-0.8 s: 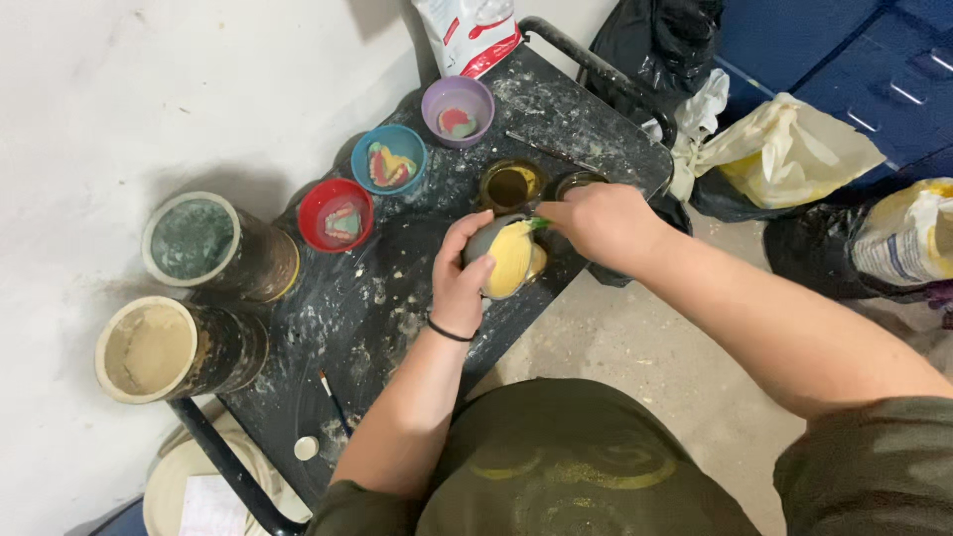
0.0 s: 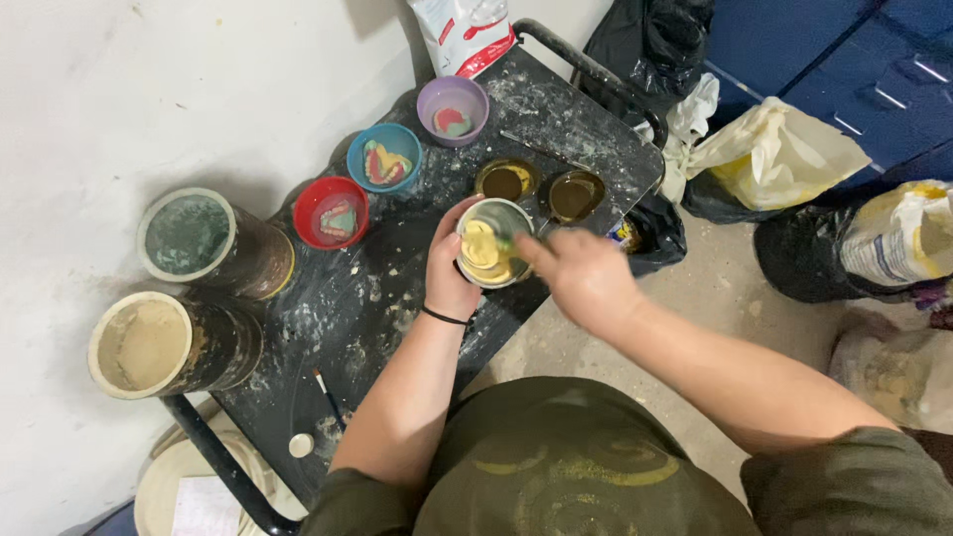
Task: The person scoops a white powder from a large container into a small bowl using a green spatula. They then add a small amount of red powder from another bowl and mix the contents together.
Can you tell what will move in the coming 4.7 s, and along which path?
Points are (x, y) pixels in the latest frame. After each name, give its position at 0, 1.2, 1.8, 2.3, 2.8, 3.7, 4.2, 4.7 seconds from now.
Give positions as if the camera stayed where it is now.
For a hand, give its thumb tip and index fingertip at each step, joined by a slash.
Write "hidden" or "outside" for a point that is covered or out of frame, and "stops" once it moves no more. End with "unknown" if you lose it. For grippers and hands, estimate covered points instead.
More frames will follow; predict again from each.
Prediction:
grey mixing bowl: (493, 243) (496, 246) (464, 256) (437, 270) (445, 270) (491, 245) (490, 245) (475, 235)
green spatula: (509, 247) (515, 287) (552, 244) (546, 250) (547, 242) (510, 238) (528, 252) (512, 262)
left hand: (461, 231)/(473, 202) (482, 239)/(475, 210) (431, 235)/(433, 225) (391, 258)/(404, 239) (398, 258)/(415, 240) (455, 219)/(477, 217) (460, 221)/(470, 212) (474, 225)/(462, 202)
right hand: (535, 252)/(524, 239) (519, 301)/(514, 287) (564, 253)/(554, 237) (567, 251)/(547, 250) (570, 244)/(547, 240) (534, 247)/(521, 235) (544, 249)/(540, 258) (530, 285)/(530, 279)

